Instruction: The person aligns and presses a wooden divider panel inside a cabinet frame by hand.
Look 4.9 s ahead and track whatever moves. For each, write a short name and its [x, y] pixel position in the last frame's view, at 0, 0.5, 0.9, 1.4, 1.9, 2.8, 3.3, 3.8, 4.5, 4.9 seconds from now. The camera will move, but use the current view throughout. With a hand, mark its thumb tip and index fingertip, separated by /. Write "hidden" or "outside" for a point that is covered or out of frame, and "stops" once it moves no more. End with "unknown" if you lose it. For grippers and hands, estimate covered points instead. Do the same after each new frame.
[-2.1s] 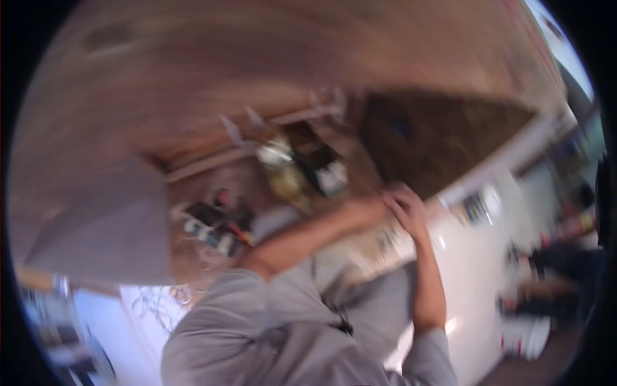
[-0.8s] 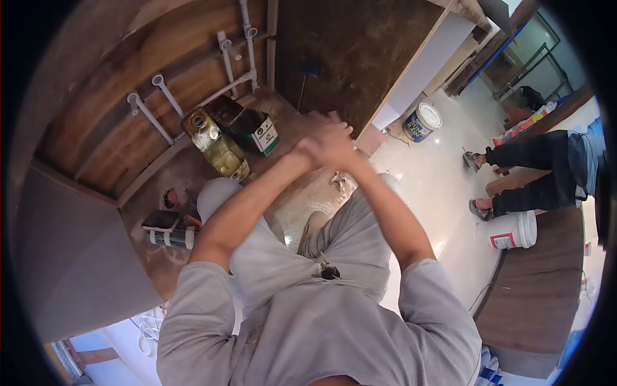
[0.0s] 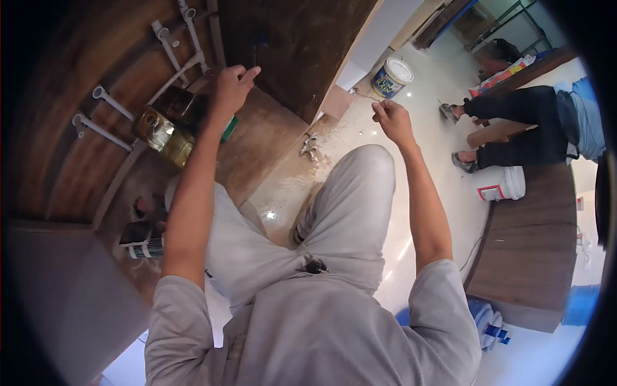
left hand: [258, 72]/[249, 84] [312, 70]/[305, 79] [301, 60]/[295, 57] [247, 248]/[243, 255] [254, 229]/[250, 236] [262, 235]/[258, 239] [200, 197]/[202, 203] [298, 28]/[283, 20] outside outside
right hand: [371, 107]/[374, 113] [348, 54]/[365, 43] [370, 69]/[371, 66] [367, 209]/[367, 213] [349, 216]/[349, 220] [366, 229]/[364, 231] [435, 129]/[425, 133] [372, 27]/[382, 19] [344, 53]/[358, 39] [345, 53]/[359, 40]

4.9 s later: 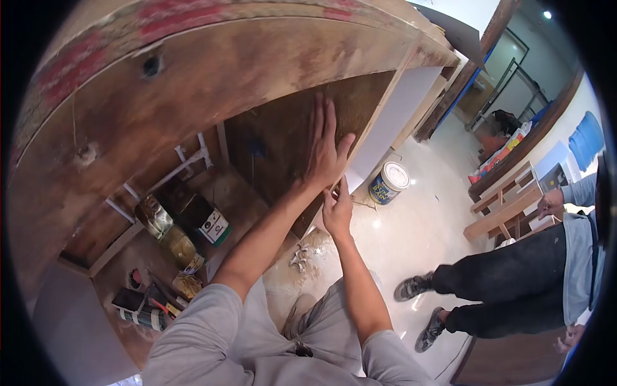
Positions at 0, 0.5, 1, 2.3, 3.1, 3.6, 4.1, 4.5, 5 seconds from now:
left hand: [353, 134]/[330, 101] [367, 103]/[344, 69] [360, 155]/[351, 124] [327, 83]/[318, 69] [296, 103]/[280, 92] [278, 55]/[261, 49] [262, 58]/[255, 54] [240, 69]/[239, 70] [243, 70]/[236, 72]
right hand: [327, 189]/[343, 172] [325, 192]/[341, 174] [325, 196]/[337, 177] [318, 198]/[338, 177] stops

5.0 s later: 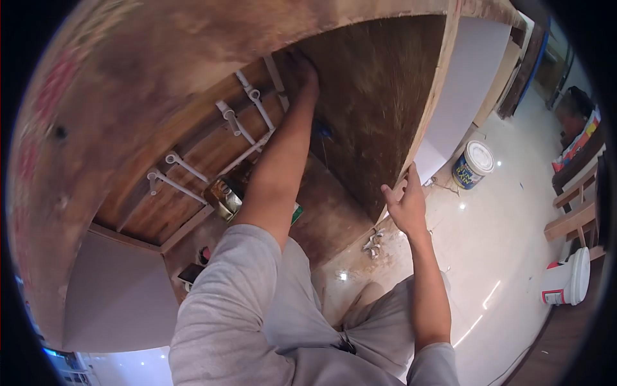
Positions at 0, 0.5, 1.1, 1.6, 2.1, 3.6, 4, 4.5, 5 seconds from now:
left hand: [290, 49]/[286, 52] [379, 118]/[353, 98] [393, 94]/[361, 55] [380, 62]/[348, 39] [374, 67]/[350, 41] [382, 48]/[354, 34] [399, 73]/[373, 43] [385, 48]/[362, 38] [362, 30]/[353, 34]

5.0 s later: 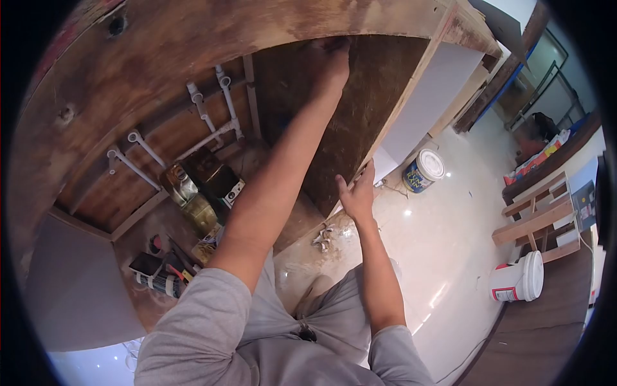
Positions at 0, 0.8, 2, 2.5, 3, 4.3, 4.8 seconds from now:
left hand: [351, 37]/[341, 38] [329, 33]/[330, 35] [341, 38]/[335, 39] [323, 32]/[328, 31] [347, 43]/[337, 36] [329, 39]/[326, 40] [342, 34]/[333, 33]

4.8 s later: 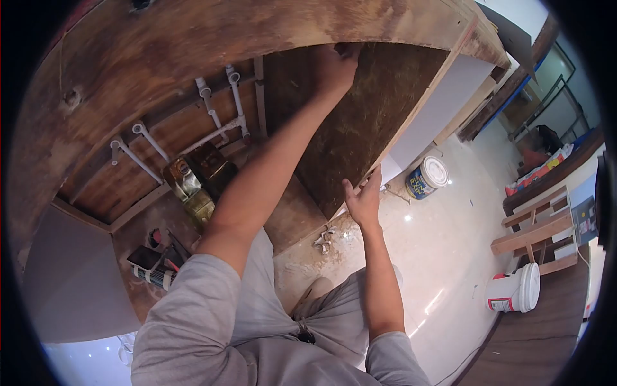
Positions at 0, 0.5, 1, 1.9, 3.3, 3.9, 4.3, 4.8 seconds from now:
left hand: [360, 38]/[351, 36] [358, 46]/[351, 42] [314, 96]/[308, 98] [297, 139]/[299, 142] [284, 139]/[281, 147] [294, 139]/[290, 146] [297, 137]/[294, 145] [292, 137]/[289, 145]
right hand: [347, 181]/[376, 160] [348, 182]/[376, 162] [350, 183]/[376, 160] [353, 110]/[359, 82] [358, 99]/[360, 78] [372, 66]/[371, 57] [372, 70]/[367, 62] [375, 62]/[369, 47]

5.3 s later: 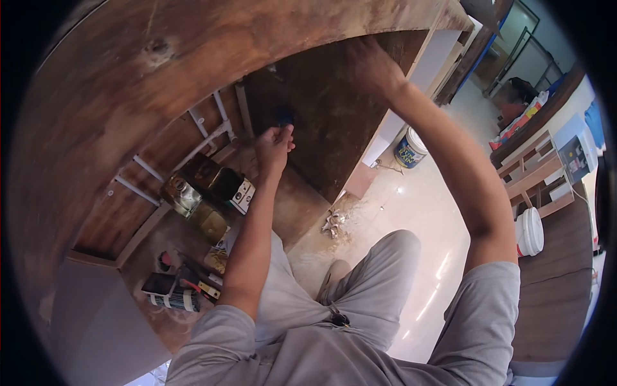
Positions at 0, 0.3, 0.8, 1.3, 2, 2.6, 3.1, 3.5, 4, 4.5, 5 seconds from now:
left hand: [290, 126]/[289, 133] [293, 123]/[295, 133] [296, 126]/[296, 133] [292, 124]/[292, 136] [278, 120]/[278, 132] [263, 119]/[268, 134] [273, 121]/[277, 134] [266, 125]/[268, 134] [279, 126]/[282, 136] [334, 184]/[330, 185] [384, 132]/[352, 106]
right hand: [349, 69]/[338, 47] [334, 134]/[339, 123] [350, 44]/[349, 42] [349, 83]/[345, 73] [360, 52]/[360, 49] [356, 83]/[353, 58] [347, 63]/[344, 35] [344, 75]/[344, 39] [365, 70]/[352, 29] [348, 192]/[347, 181] [360, 200]/[359, 187]

